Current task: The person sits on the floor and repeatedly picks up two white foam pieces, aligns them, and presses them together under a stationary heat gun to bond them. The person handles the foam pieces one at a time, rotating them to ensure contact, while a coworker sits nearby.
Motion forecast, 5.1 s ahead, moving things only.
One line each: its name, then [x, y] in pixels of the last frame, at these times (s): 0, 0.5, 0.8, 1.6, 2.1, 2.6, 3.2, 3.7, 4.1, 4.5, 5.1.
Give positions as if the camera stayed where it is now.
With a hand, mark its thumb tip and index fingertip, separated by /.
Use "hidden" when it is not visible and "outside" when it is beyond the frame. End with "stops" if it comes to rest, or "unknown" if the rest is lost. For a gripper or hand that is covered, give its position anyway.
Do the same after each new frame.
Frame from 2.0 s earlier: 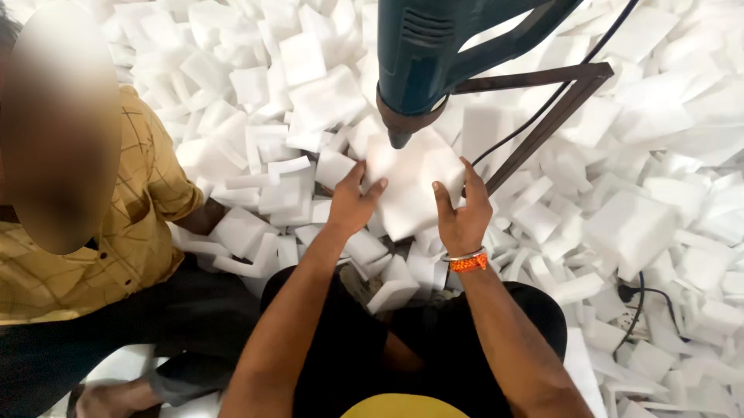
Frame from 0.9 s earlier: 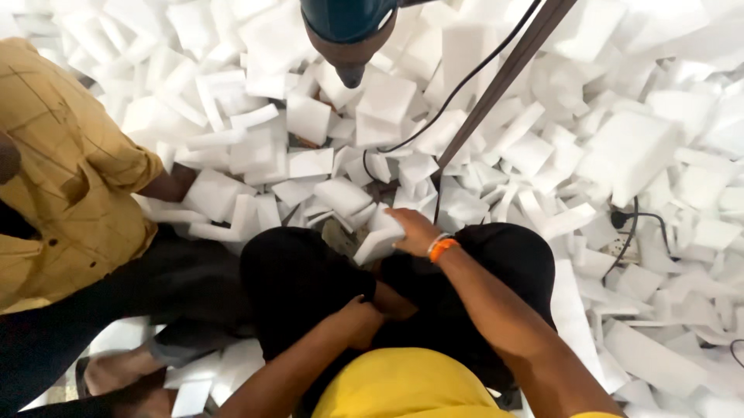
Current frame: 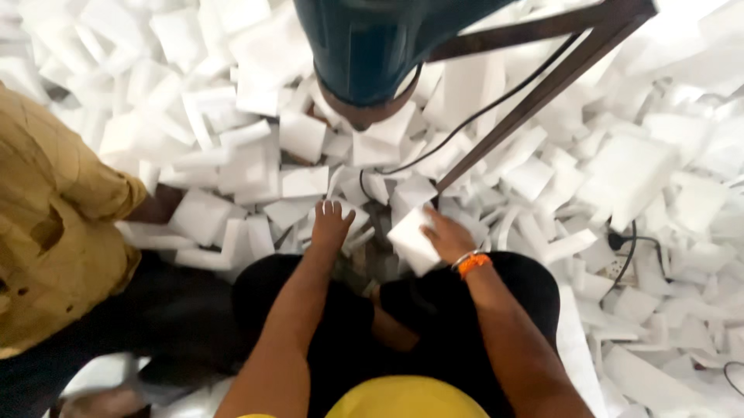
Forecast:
white L-shaped foam piece: [415, 240] [414, 228] [390, 226] [393, 248] [395, 232] [389, 150] [389, 188] [401, 246] [404, 254] [404, 234] [382, 143]
white L-shaped foam piece: [348, 217] [347, 192] [356, 234] [355, 231] [355, 222] [347, 159] [348, 200] [359, 250] [356, 252] [361, 232] [345, 144]
left hand: [345, 219]/[353, 207] [346, 215]/[333, 199] [358, 223]/[355, 206] [376, 244]/[355, 206] [370, 227]/[359, 198] [332, 119]/[360, 113] [340, 175]/[353, 156] [367, 248]/[350, 202] [373, 260]/[334, 198] [358, 220]/[354, 189] [336, 101]/[335, 80]
right hand: [422, 229]/[426, 209] [423, 223]/[431, 201] [407, 219]/[420, 196] [412, 240]/[427, 207] [413, 225]/[423, 197] [416, 119]/[411, 94] [404, 172]/[424, 140] [417, 218]/[423, 192] [435, 219]/[431, 191] [422, 217]/[434, 182] [419, 98]/[423, 91]

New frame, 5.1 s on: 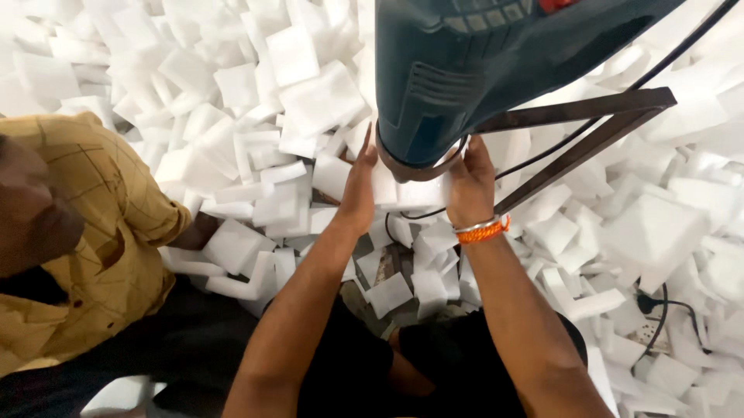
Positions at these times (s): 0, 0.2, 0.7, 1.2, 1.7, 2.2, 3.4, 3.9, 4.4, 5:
white L-shaped foam piece: [423, 192] [426, 184] [423, 224] [425, 284] [436, 276] [431, 260] [410, 261] [361, 325] hidden hidden
white L-shaped foam piece: [385, 188] [386, 182] [383, 221] [387, 277] [392, 278] [394, 250] [362, 253] [312, 327] hidden hidden
left hand: [374, 146]/[372, 126] [371, 135]/[369, 114] [387, 230]/[369, 192] [395, 291]/[379, 251] [404, 330]/[377, 247] [405, 293]/[383, 231] [358, 255]/[352, 235] [308, 322]/[294, 290] [165, 371]/[108, 362] [391, 307]/[389, 286]
right hand: [451, 147]/[454, 141] [450, 138]/[451, 128] [440, 214]/[452, 184] [435, 273]/[449, 239] [468, 258]/[456, 239] [440, 233]/[457, 212] [426, 245]/[433, 212] [409, 295]/[408, 273] [415, 283]/[412, 269] [494, 257]/[495, 248]

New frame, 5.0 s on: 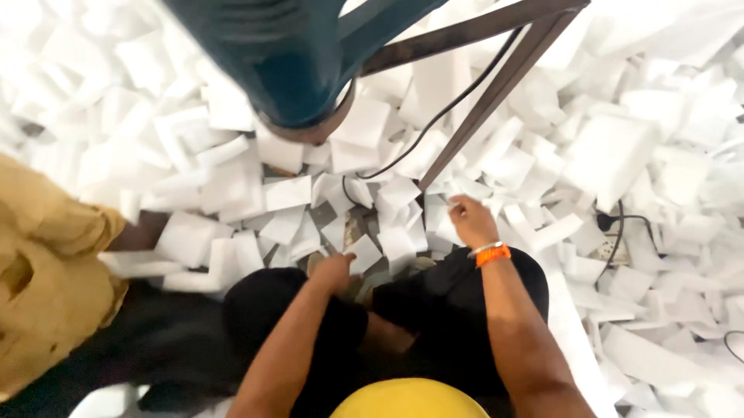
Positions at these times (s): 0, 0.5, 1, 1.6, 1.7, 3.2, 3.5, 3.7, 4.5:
white L-shaped foam piece: [500, 145] [504, 137] [522, 165] [520, 183] [516, 184] [463, 206] [382, 240] [359, 240] [362, 256]
white L-shaped foam piece: [362, 123] [362, 123] hidden hidden hidden [260, 179] [316, 229] [328, 240] [325, 262]
left hand: [358, 277]/[354, 256] [363, 287]/[365, 268] [347, 218]/[339, 199] [380, 152]/[377, 135] [366, 164]/[363, 151] [275, 197]/[262, 184] [325, 246]/[290, 218] [346, 265]/[324, 233] [345, 265]/[317, 227]
right hand: [450, 210]/[451, 202] [479, 153]/[499, 134] [529, 172]/[553, 158] [528, 193]/[555, 188] [526, 193]/[550, 187] [478, 210]/[485, 198] [412, 230]/[416, 201] [386, 229]/[397, 200] [383, 247]/[394, 214]

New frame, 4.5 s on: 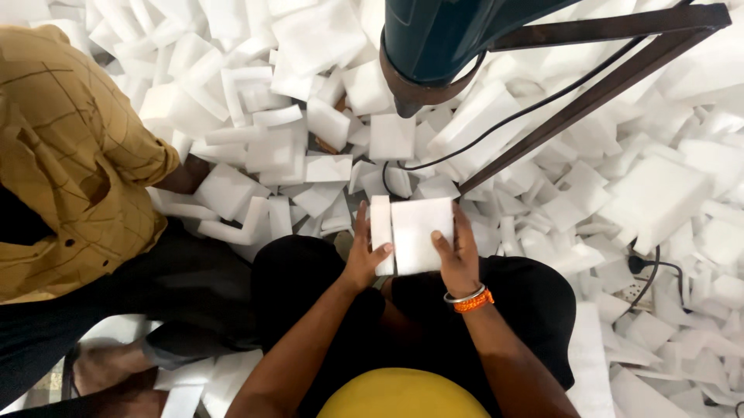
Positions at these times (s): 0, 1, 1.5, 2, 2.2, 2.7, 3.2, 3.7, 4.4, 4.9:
white L-shaped foam piece: [422, 236] [431, 195] [432, 132] [429, 175] [422, 203] [439, 233] [443, 212] [436, 135] [418, 172] [422, 228]
white L-shaped foam piece: [381, 235] [386, 195] [390, 130] [385, 175] [378, 202] [393, 237] [398, 209] [391, 136] [373, 172] [383, 224]
left hand: [392, 243]/[366, 202] [380, 185]/[384, 163] [375, 79]/[381, 56] [380, 167]/[375, 137] [378, 203]/[369, 170] [408, 302]/[385, 212] [391, 212]/[387, 175] [382, 105]/[379, 79] [380, 205]/[369, 164] [411, 281]/[372, 218]
right hand: [433, 234]/[449, 205] [448, 186]/[455, 160] [465, 90]/[475, 58] [442, 168]/[459, 136] [433, 196]/[451, 165] [474, 204]/[450, 190] [467, 196]/[473, 167] [474, 85]/[468, 73] [437, 160]/[452, 134] [441, 209]/[445, 188]

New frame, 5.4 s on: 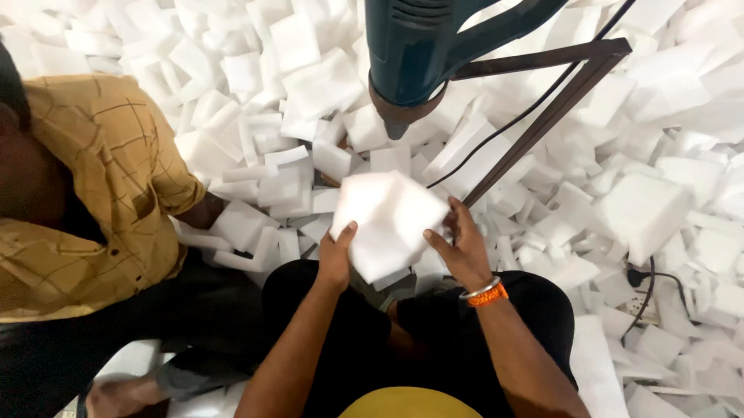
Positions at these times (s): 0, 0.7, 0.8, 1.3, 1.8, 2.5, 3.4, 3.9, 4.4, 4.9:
white L-shaped foam piece: [413, 223] [406, 189] [406, 186] [411, 207] [435, 221] [413, 152] [395, 245] [184, 311] hidden hidden
white L-shaped foam piece: [364, 221] [355, 184] [354, 181] [366, 195] [385, 214] [357, 145] [357, 244] [83, 345] hidden hidden
left hand: [357, 224]/[354, 220] [352, 173]/[347, 154] [351, 168]/[346, 148] [367, 184]/[369, 173] [373, 239]/[358, 205] [357, 186]/[329, 144] [359, 258]/[343, 238] [155, 346]/[123, 310] [266, 263]/[237, 241] [359, 246]/[350, 230]
right hand: [427, 233]/[450, 198] [415, 169]/[420, 154] [417, 163]/[420, 148] [420, 196]/[422, 174] [443, 212]/[448, 197] [445, 127]/[429, 123] [401, 244]/[415, 215] [398, 242]/[396, 226] [408, 276]/[405, 268] [423, 272]/[423, 261]

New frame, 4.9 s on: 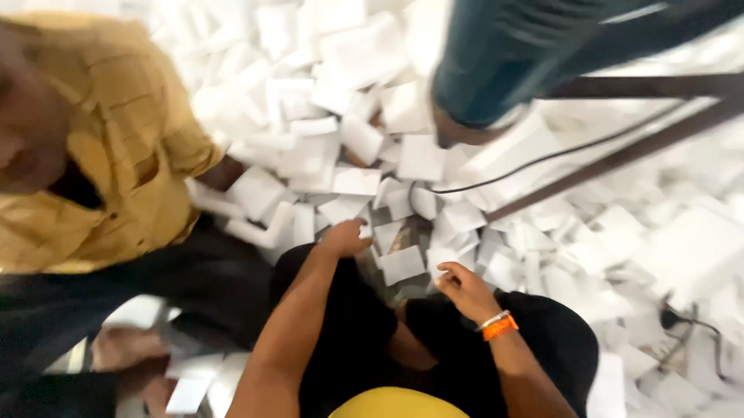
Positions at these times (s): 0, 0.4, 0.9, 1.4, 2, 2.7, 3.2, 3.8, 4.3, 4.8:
white L-shaped foam piece: [270, 230] [254, 226] [319, 196] [456, 254] [450, 244] [447, 240] [443, 242] [424, 283] [423, 273] [442, 255]
white L-shaped foam piece: [421, 158] [421, 158] [421, 158] [421, 158] [397, 163] [407, 164] [386, 224] [390, 255] [391, 246] [405, 224]
left hand: [373, 240]/[366, 220] [292, 215]/[262, 192] [319, 203]/[307, 190] [414, 234]/[404, 228] [396, 185]/[385, 171] [409, 180]/[393, 176] [384, 241]/[370, 209] [398, 260]/[399, 239] [405, 270]/[398, 230] [416, 252]/[398, 208]
right hand: [439, 283]/[439, 270] [426, 288]/[427, 270] [427, 280]/[431, 256] [461, 266]/[474, 251] [456, 263]/[469, 249] [454, 259]/[468, 244] [451, 258]/[473, 231] [437, 282]/[459, 249] [440, 276]/[461, 242] [454, 255]/[477, 223]

